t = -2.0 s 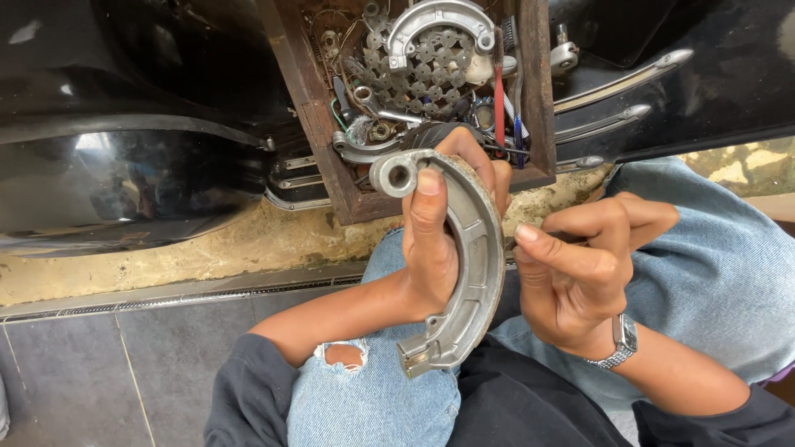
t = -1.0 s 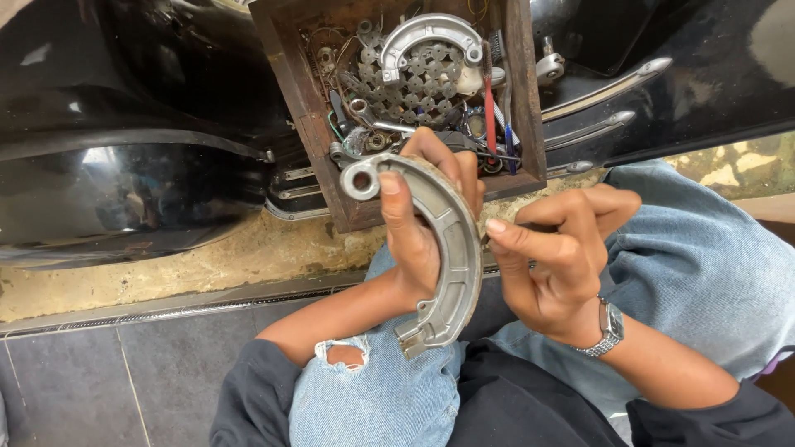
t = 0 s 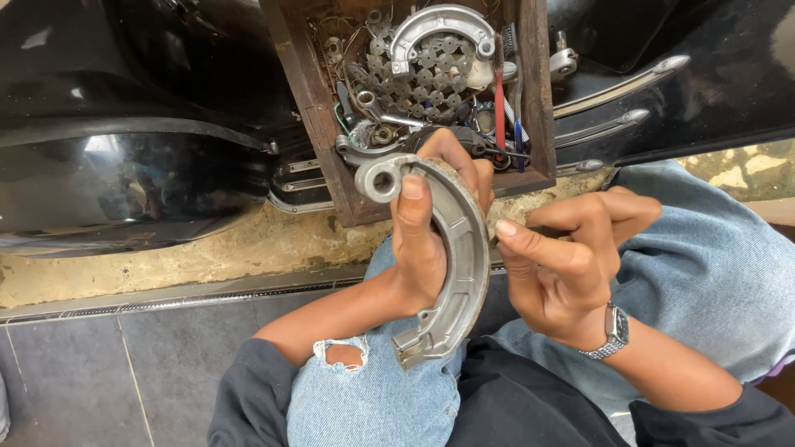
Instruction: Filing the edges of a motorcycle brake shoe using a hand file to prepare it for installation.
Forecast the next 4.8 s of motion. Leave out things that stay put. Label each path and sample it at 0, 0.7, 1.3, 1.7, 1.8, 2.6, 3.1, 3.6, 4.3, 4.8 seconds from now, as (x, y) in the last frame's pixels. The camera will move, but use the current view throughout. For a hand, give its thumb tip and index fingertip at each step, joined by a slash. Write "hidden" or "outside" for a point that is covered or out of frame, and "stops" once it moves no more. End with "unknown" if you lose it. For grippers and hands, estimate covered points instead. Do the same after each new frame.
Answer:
curved metal brake shoe: (466, 252) (484, 252) (479, 251) (462, 244) (461, 244) (475, 255) (497, 268) (487, 311) (479, 232) (483, 235)
small dark abrasive file piece: (494, 240) (512, 211) (504, 217) (488, 238) (486, 238) (501, 246) (617, 189) (655, 142) (625, 142) (599, 177)
left hand: (410, 181)/(462, 198) (436, 172)/(485, 204) (440, 174)/(477, 205) (406, 171)/(458, 193) (402, 172)/(454, 194) (412, 187)/(468, 197) (484, 209)/(511, 229) (538, 212)/(523, 307) (483, 131)/(514, 189) (438, 147)/(487, 183)
right hand: (499, 225)/(500, 231) (516, 196)/(521, 206) (507, 203)/(511, 211) (492, 225)/(492, 228) (489, 228)/(490, 229) (505, 232)/(515, 240) (609, 188)/(639, 163) (656, 149)/(662, 122) (634, 154)/(623, 127) (594, 194)/(597, 152)

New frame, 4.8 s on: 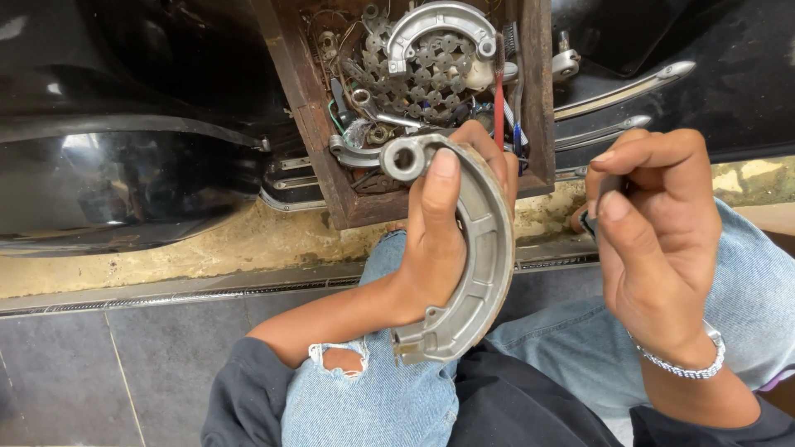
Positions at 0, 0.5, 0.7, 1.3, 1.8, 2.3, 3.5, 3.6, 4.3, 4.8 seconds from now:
curved metal brake shoe: (489, 248) (493, 264) (493, 268) (505, 292) (504, 289) (496, 289) (493, 288) (492, 288) (485, 286) (486, 290)
small dark abrasive file piece: (611, 187) (545, 237) (523, 241) (563, 222) (562, 216) (557, 219) (547, 220) (542, 231) (539, 223) (523, 252)
left hand: (445, 154)/(495, 192) (471, 172)/(506, 199) (477, 177)/(503, 206) (532, 210)/(538, 236) (528, 203)/(557, 223) (522, 196)/(560, 215) (514, 196)/(551, 220) (516, 197)/(548, 224) (471, 168)/(553, 205) (468, 176)/(514, 245)
right hand: (605, 205)/(611, 162) (536, 251)/(535, 216) (517, 241)/(533, 231) (554, 213)/(588, 214) (552, 200)/(577, 216) (552, 207)/(568, 221) (540, 222)/(552, 230) (537, 230)/(545, 234) (530, 218)/(543, 229) (516, 252)/(522, 252)

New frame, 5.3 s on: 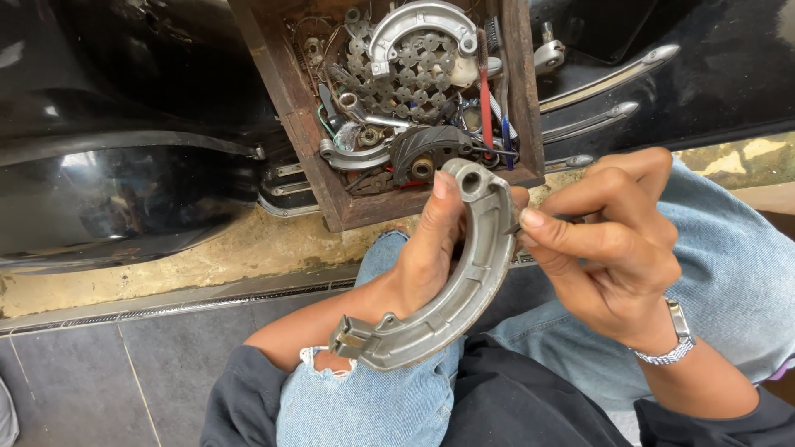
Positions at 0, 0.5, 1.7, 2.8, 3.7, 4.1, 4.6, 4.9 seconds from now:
curved metal brake shoe: (470, 288) (478, 289) (451, 275) (429, 255) (452, 275) (427, 270) (443, 264) (434, 251)
small dark abrasive file piece: (517, 228) (528, 215) (477, 255) (448, 299) (479, 243) (456, 284) (470, 263) (452, 319)
left hand: (438, 179)/(523, 214) (455, 179)/(514, 225) (376, 185)/(464, 235) (331, 188)/(423, 200) (370, 241)/(444, 220) (322, 254)/(401, 209) (343, 258)/(417, 200) (329, 242)/(402, 198)
right hand: (511, 227)/(523, 233) (522, 215)/(534, 223) (481, 261)/(476, 255) (456, 301)/(446, 296) (476, 247)/(485, 246) (456, 288)/(457, 285) (470, 266)/(473, 262) (451, 317)/(453, 314)

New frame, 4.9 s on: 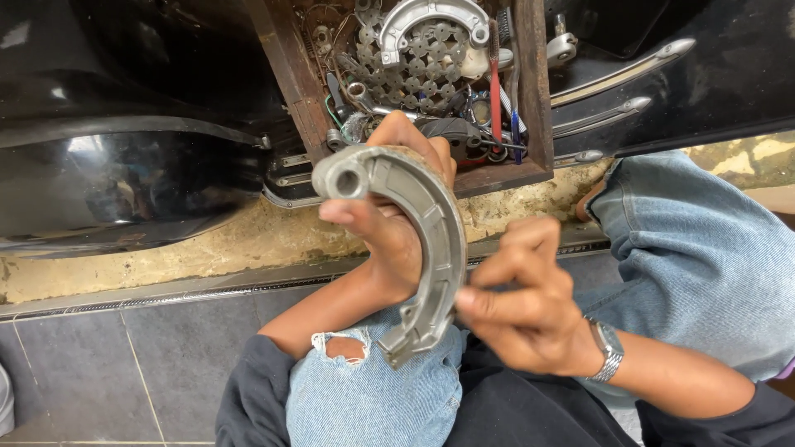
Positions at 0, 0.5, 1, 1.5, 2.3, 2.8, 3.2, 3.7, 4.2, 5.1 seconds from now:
curved metal brake shoe: (441, 238) (435, 238) (481, 266) (463, 279) (503, 246) (494, 280) (493, 283) (488, 281) stops
small dark abrasive file piece: (456, 310) (514, 268) (593, 210) (582, 183) (567, 148) (576, 176) (586, 178) (568, 193) (550, 206) (545, 200)
left hand: (333, 226)/(409, 184) (323, 216)/(406, 184) (504, 189)/(527, 206) (539, 224)/(566, 230) (474, 176)/(537, 131) (498, 175)/(558, 165) (496, 175)/(559, 181) (490, 178)/(554, 174) (491, 178)/(556, 177) (499, 175)/(555, 155)
right hand: (455, 309)/(457, 305) (458, 339)/(442, 335) (583, 218)/(603, 178) (582, 183)/(605, 194) (549, 149)/(580, 121) (565, 178)/(623, 158) (586, 179)/(617, 189) (566, 196)/(589, 200) (543, 215)/(554, 221) (555, 201)/(561, 212)

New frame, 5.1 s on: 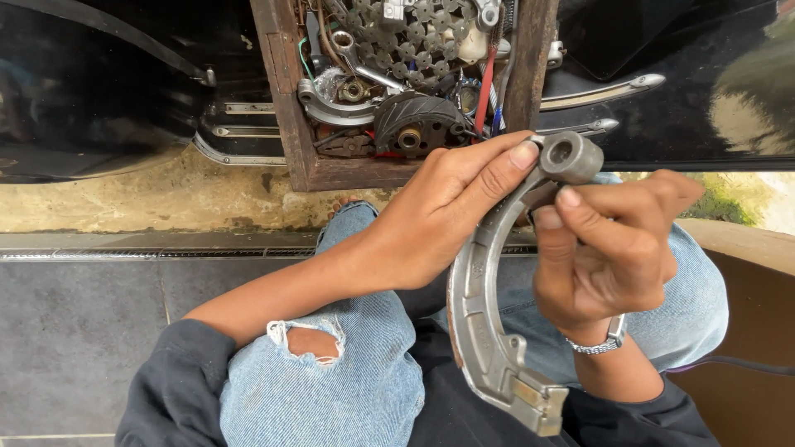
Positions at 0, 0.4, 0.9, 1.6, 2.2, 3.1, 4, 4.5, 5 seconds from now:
curved metal brake shoe: (475, 276) (473, 276) (472, 277) (467, 274) (469, 261) (463, 271) (460, 276) (453, 278) (455, 281)
small dark abrasive file piece: (542, 197) (530, 209) (529, 205) (512, 213) (501, 229) (500, 235) (498, 242) (475, 266) (471, 274)
left hand: (523, 158)/(565, 151) (525, 158)/(555, 152) (523, 161)/(554, 159) (518, 168)/(548, 160) (517, 163)/(536, 136) (524, 181)/(542, 156) (528, 183)/(546, 174) (519, 181)/(536, 186) (525, 188)/(541, 185)
right hand: (548, 200)/(560, 213) (533, 213)/(547, 217) (532, 208)/(548, 216) (514, 217)/(530, 226) (507, 231)/(516, 240) (504, 235)/(514, 247) (502, 240)/(515, 255) (483, 270)/(491, 280) (475, 278)/(484, 286)

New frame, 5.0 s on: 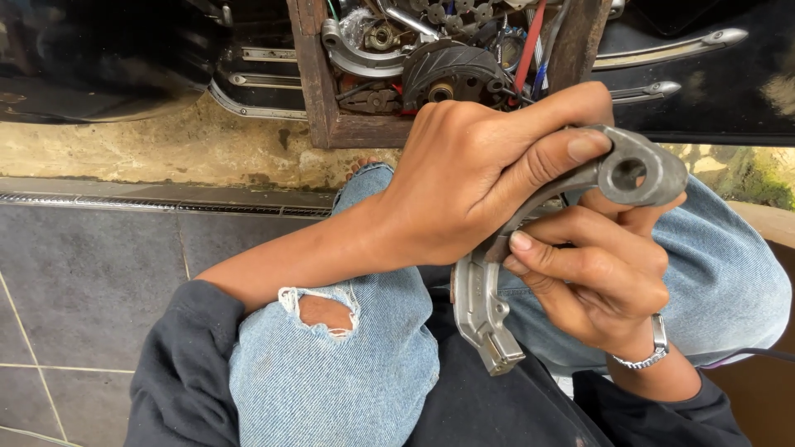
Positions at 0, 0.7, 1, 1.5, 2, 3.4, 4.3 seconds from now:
curved metal brake shoe: (487, 255) (493, 252) (493, 249) (489, 246) (486, 247) (493, 248) (485, 278)
small dark abrasive file piece: (499, 247) (534, 231) (543, 217) (524, 210) (501, 236) (507, 255) hidden
left hand: (587, 145)/(601, 144) (591, 161)/(615, 150) (584, 147)/(605, 140) (574, 134)/(593, 128) (569, 130)/(592, 117) (584, 150)/(605, 145) (590, 250)/(603, 153)
right hand: (503, 252)/(513, 261) (550, 233)/(535, 247) (546, 203)/(546, 225) (523, 207)/(543, 230) (506, 241)/(516, 252) (512, 256)/(530, 252) (518, 235)/(518, 241)

